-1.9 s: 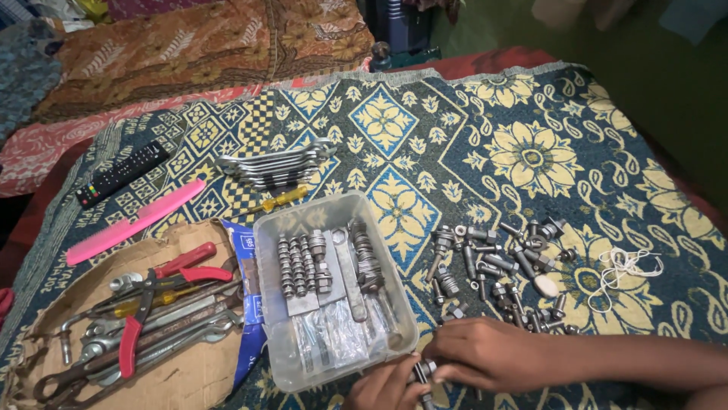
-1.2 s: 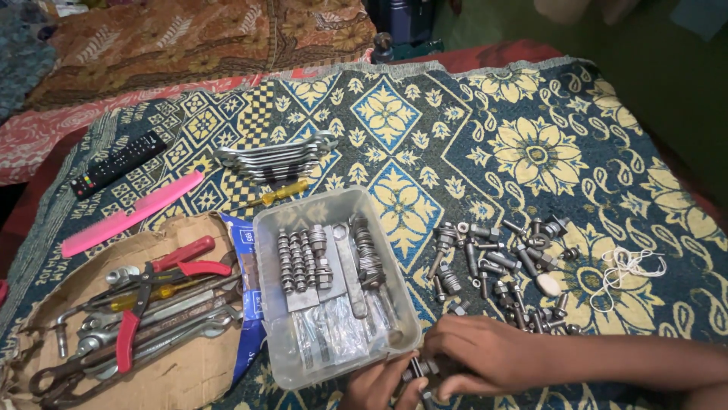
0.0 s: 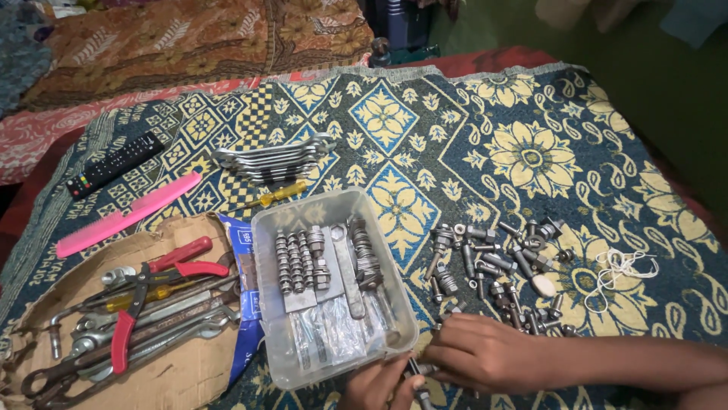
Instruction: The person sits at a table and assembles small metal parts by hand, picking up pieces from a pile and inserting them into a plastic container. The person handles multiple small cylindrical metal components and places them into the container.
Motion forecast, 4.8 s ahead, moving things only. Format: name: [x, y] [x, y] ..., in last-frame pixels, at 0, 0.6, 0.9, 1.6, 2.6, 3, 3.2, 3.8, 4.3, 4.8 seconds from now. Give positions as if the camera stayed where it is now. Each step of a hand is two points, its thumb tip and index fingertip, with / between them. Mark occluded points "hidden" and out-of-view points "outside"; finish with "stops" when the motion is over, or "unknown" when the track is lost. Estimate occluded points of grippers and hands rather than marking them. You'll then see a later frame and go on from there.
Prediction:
left hand: [414, 379]/[408, 350] [413, 376]/[406, 347] [414, 376]/[408, 351] [413, 376]/[408, 351] [414, 372]/[412, 355] [427, 390]/[418, 356] [432, 396]/[418, 364] outside/[422, 378] outside/[429, 386] outside/[435, 409]
right hand: [436, 386]/[426, 356] [437, 382]/[433, 353] [449, 397]/[439, 352] [441, 389]/[424, 348] [435, 363]/[425, 341] [440, 354]/[419, 333] [438, 349]/[418, 330] [432, 356]/[419, 339] [431, 351]/[423, 333] [434, 352]/[428, 336]

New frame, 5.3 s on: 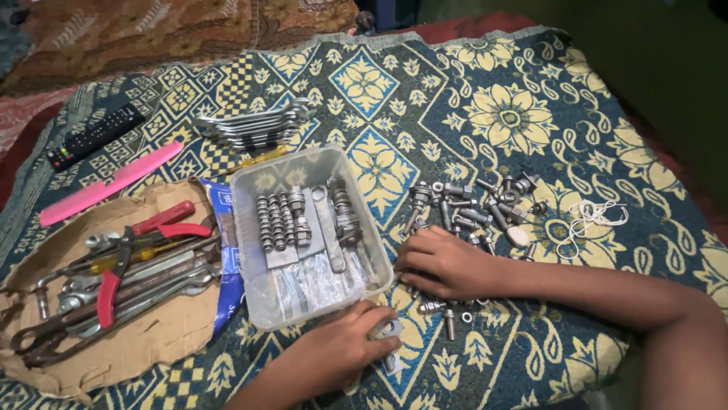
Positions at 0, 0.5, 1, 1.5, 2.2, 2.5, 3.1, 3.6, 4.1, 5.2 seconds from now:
square metal plate washer: [391, 362] [391, 362] [391, 362] [396, 339] [405, 325] [407, 318] [409, 328] [398, 316] [386, 304] [381, 305]
plain silver bolt: [399, 342] [399, 342] [399, 342] [406, 347] [417, 357] [416, 358] [416, 352] stops
left hand: [362, 362]/[397, 342] [374, 342]/[396, 326] [381, 321]/[387, 299] [382, 343]/[380, 330] [389, 335]/[390, 308] [389, 339]/[393, 308] [402, 348]/[408, 323] [388, 337]/[392, 306] [389, 335]/[390, 306] [398, 336]/[398, 318]
right hand: [406, 284]/[401, 269] [406, 283]/[399, 266] [398, 276]/[396, 261] [423, 390]/[390, 380] [423, 318]/[412, 308] [419, 305]/[410, 296] [416, 317]/[406, 311] [440, 192]/[434, 185] [427, 211]/[421, 189] [429, 201]/[417, 187]

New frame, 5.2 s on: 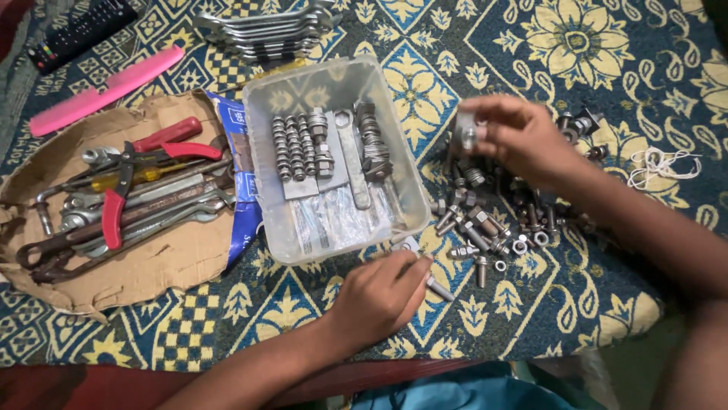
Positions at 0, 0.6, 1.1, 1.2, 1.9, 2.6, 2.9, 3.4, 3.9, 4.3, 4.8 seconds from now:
bolt stacked with round washers: [465, 133] [446, 294] [430, 276] [432, 275] [432, 264] [435, 277] [427, 276] [432, 273] [437, 287] [441, 301] [444, 294]
left hand: [424, 280]/[425, 262] [447, 316]/[449, 286] [430, 292]/[428, 264] [425, 290]/[424, 260] [420, 283]/[419, 246] [426, 294]/[424, 252] [426, 290]/[437, 249] [420, 273]/[434, 252] [418, 274]/[428, 252] [445, 297]/[462, 276] [443, 299]/[448, 299]
right hand: [474, 132]/[460, 116] [456, 292]/[431, 276] [453, 280]/[425, 265] [455, 284]/[425, 260] [454, 279]/[436, 249] [463, 282]/[437, 266] [456, 287]/[436, 263] [443, 262]/[433, 248] [447, 293]/[432, 270] [465, 310]/[446, 289] [464, 292]/[450, 274]

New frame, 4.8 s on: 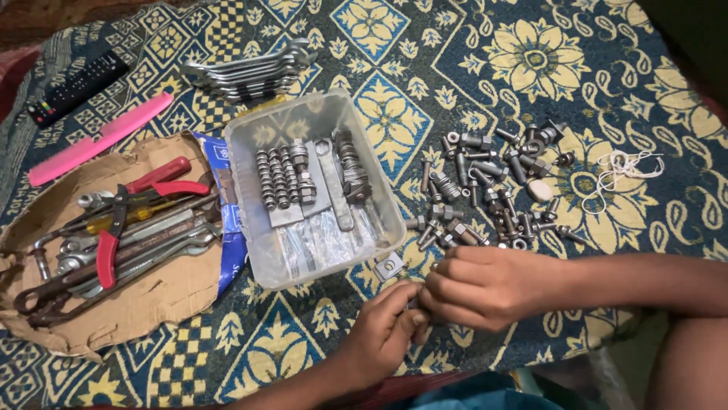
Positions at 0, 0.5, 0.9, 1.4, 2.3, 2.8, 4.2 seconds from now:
bolt stacked with round washers: [421, 304] [423, 297] [422, 302] [421, 307] [416, 322] hidden [404, 301]
left hand: [422, 310]/[428, 310] [419, 306]/[423, 293] [408, 302]/[408, 309] [412, 305]/[405, 316] [414, 329]/[394, 313] [408, 302]/[391, 311] [392, 289]/[386, 298]
right hand: [439, 301]/[423, 285] [429, 309]/[444, 283] [427, 311]/[424, 294] [430, 332]/[441, 320] [424, 337]/[425, 327] [420, 300]/[412, 284] [413, 323]/[409, 294]

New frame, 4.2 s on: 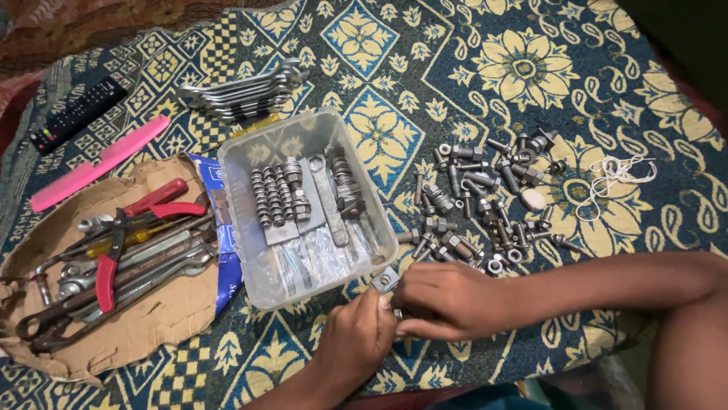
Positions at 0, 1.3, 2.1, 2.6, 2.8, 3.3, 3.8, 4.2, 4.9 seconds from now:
bolt stacked with round washers: [397, 313] hidden hidden [393, 322] [392, 324] [390, 331] stops
left hand: [385, 302]/[380, 311] [388, 307]/[384, 317] [389, 303]/[386, 317] [382, 296]/[384, 315] [380, 294]/[384, 314] [388, 304]/[398, 325] stops
right hand: [405, 335]/[401, 306] [407, 337]/[407, 322] [418, 346]/[410, 337] [413, 346]/[416, 337] [407, 331]/[397, 321] [410, 346]/[405, 332] [426, 341]/[400, 328] [425, 340]/[399, 326] [430, 345]/[397, 319]

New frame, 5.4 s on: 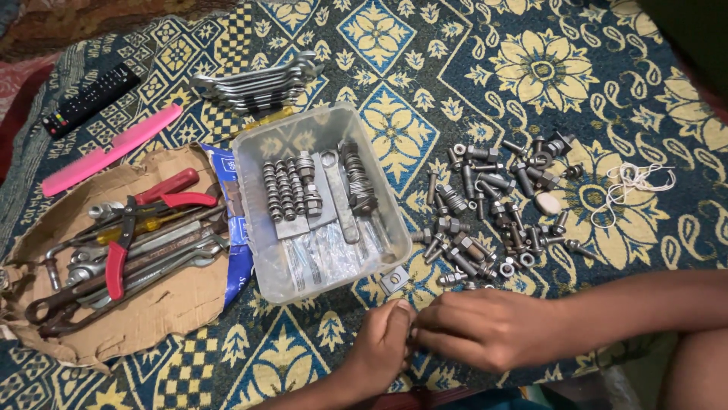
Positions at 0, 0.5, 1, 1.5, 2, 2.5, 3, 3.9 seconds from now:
right hand: [451, 350]/[420, 326] [442, 345]/[424, 321] [453, 356]/[423, 336] [431, 343]/[439, 323] [418, 350]/[452, 327] [431, 349]/[419, 322] [427, 350]/[429, 320] [431, 352]/[451, 331]

